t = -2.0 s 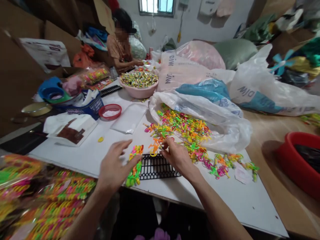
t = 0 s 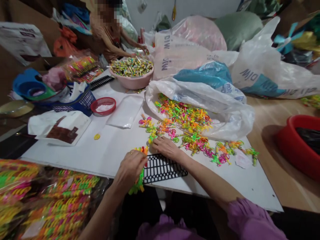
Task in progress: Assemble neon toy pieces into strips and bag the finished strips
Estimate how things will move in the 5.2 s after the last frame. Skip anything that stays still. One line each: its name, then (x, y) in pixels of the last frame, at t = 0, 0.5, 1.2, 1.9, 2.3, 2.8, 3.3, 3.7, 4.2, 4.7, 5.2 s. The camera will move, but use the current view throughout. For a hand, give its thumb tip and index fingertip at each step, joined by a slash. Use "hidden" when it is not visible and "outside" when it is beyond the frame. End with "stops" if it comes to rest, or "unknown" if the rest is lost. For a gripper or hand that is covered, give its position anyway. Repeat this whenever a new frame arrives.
black plastic grid rack: (160, 167) (159, 167) (155, 155) (157, 156) (159, 156) (159, 158) (160, 157) (159, 156) (156, 163) (156, 164) (156, 168)
green toy piece: (151, 138) (157, 135) (151, 162) (145, 166) (148, 167) (147, 166) (148, 166) (148, 165) (142, 165) (142, 174) (141, 180)
left hand: (147, 160)/(147, 162) (144, 156)/(144, 159) (136, 171)/(141, 165) unknown
right hand: (158, 146)/(155, 147) (159, 139)/(160, 140) (149, 168)/(147, 167) (150, 171)/(148, 170) (150, 171)/(149, 172) (150, 171)/(150, 173) (150, 172)/(150, 172) (151, 172)/(150, 172) (155, 158)/(152, 157) unknown

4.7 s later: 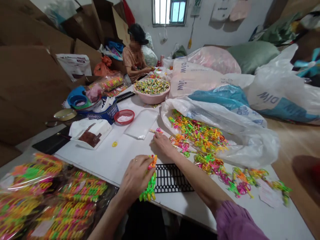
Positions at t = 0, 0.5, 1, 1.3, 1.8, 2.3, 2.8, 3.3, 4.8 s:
green toy piece: (153, 186) (151, 194) (153, 191) (154, 190) (154, 186) (155, 190) hidden hidden hidden
yellow-green toy piece: hidden hidden (168, 149) (164, 146) (170, 152) (164, 163) (159, 165) (160, 163) (154, 161)
left hand: (154, 171)/(157, 163) (155, 175)/(158, 174) (155, 173)/(158, 171) (155, 171)/(157, 170) (156, 169)/(158, 165) (157, 169)/(161, 164) (161, 171)/(160, 161) (157, 170)/(162, 166) (160, 190)/(162, 181)

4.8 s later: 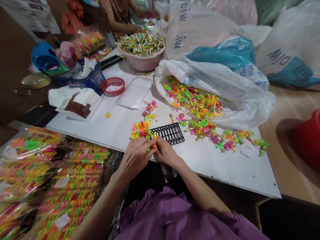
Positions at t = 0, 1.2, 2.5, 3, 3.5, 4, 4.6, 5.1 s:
black plastic grid rack: (159, 136) (160, 137) (158, 145) (158, 144) (159, 142) (160, 138) stops
orange-yellow toy piece: (154, 141) (153, 143) (144, 146) (146, 147) (146, 146) (149, 143) (149, 148) (149, 145)
yellow toy piece with green tip: (151, 117) (151, 117) (151, 117) (151, 117) (146, 114) (154, 119) (160, 125) (161, 128)
left hand: (155, 149)/(156, 143) (156, 152)/(158, 148) (137, 130)/(133, 122) (139, 130)/(134, 120) (145, 132)/(148, 128) (148, 128)/(151, 124) (169, 125)/(165, 127) (148, 130)/(151, 127)
right hand: (155, 148)/(153, 146) (157, 151)/(154, 150) (149, 139)/(147, 138) (153, 136)/(152, 134) (148, 110)/(147, 111) (159, 122)/(159, 120) (162, 135)/(166, 134) (156, 132)/(157, 132)

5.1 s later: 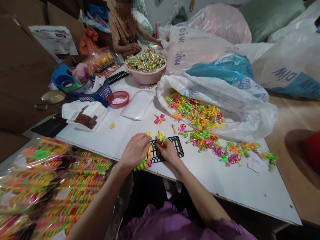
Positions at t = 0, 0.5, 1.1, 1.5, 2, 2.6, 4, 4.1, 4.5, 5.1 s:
yellow toy piece with green tip: (162, 139) (152, 139) (153, 139) (152, 138) (152, 132) (152, 134) (156, 138) stops
pink toy piece: (159, 119) (159, 119) (160, 122) (160, 124) (165, 148) (158, 150) (157, 156) (154, 154) (153, 158) (151, 161)
left hand: (148, 141)/(152, 138) (154, 142)/(154, 138) (150, 147)/(155, 145) (152, 146)/(156, 144) (151, 135)/(153, 133) (158, 159)/(160, 154) (156, 164)/(160, 159) (156, 162)/(158, 156) (149, 142)/(150, 141) (130, 138)/(132, 132)
right hand: (157, 142)/(158, 142) (155, 145)/(152, 143) (153, 115)/(152, 116) (164, 128)/(166, 127) (159, 151)/(158, 151) (159, 158)/(156, 155) (193, 141)/(191, 139) (193, 146)/(190, 145) (165, 149)/(162, 144) (162, 149)/(161, 146)

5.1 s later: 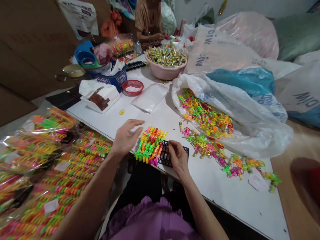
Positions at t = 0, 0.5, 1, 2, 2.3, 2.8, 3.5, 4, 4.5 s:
black plastic grid rack: (163, 152) (164, 150) (168, 150) (170, 151) (169, 149) (172, 147) (170, 152) (169, 147) (170, 142)
pink and green toy piece: (186, 133) (186, 133) (185, 133) (165, 140) (165, 138) (162, 135) (162, 138) (162, 133) (164, 130)
green toy piece: hidden hidden hidden hidden hidden hidden (180, 130) (179, 129) (181, 145)
left hand: (143, 128)/(145, 123) (141, 136)/(150, 133) (164, 139)/(165, 137) (167, 138)/(170, 135) (168, 140)/(170, 135) (171, 138)/(170, 137) (167, 142)/(167, 142) (167, 137)/(166, 138) (166, 149)/(169, 146)
right hand: (169, 147)/(168, 143) (160, 151)/(159, 145) (195, 132)/(193, 133) (167, 144)/(165, 141) (166, 144)/(165, 139) (167, 143)/(165, 139) (183, 138)/(178, 138) (184, 134)/(184, 135) (172, 149)/(171, 151)

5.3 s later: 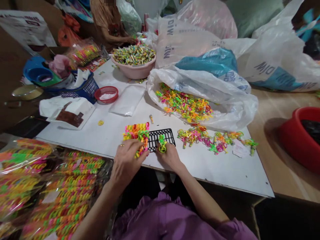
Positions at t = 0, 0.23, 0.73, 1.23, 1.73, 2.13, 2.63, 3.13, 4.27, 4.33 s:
black plastic grid rack: (150, 141) (151, 141) (152, 140) (153, 145) (153, 145) (152, 144) (156, 143) (154, 144) stops
green toy piece: (162, 143) (153, 145) (152, 143) (153, 148) (151, 148) (151, 148) (154, 152) (153, 153) (152, 155) (152, 156)
yellow and lime toy piece: hidden (182, 135) (182, 135) (184, 132) (175, 129) (163, 135) (161, 133) (163, 128) (157, 136) (157, 137)
left hand: (150, 150)/(147, 144) (151, 153)/(153, 146) (154, 152)/(156, 151) (146, 146)/(146, 140) (131, 140)/(132, 136) (139, 135)/(140, 130) (155, 136)/(157, 132) (167, 129)/(163, 116) (158, 135)/(158, 136) (158, 135)/(158, 136)
right hand: (158, 148)/(158, 147) (154, 149)/(151, 148) (154, 153)/(152, 152) (186, 138)/(188, 138) (171, 139)/(172, 136) (159, 139)/(158, 136) (161, 137)/(159, 135) (158, 142)/(161, 142) (158, 138)/(155, 138) (157, 139)/(155, 139)

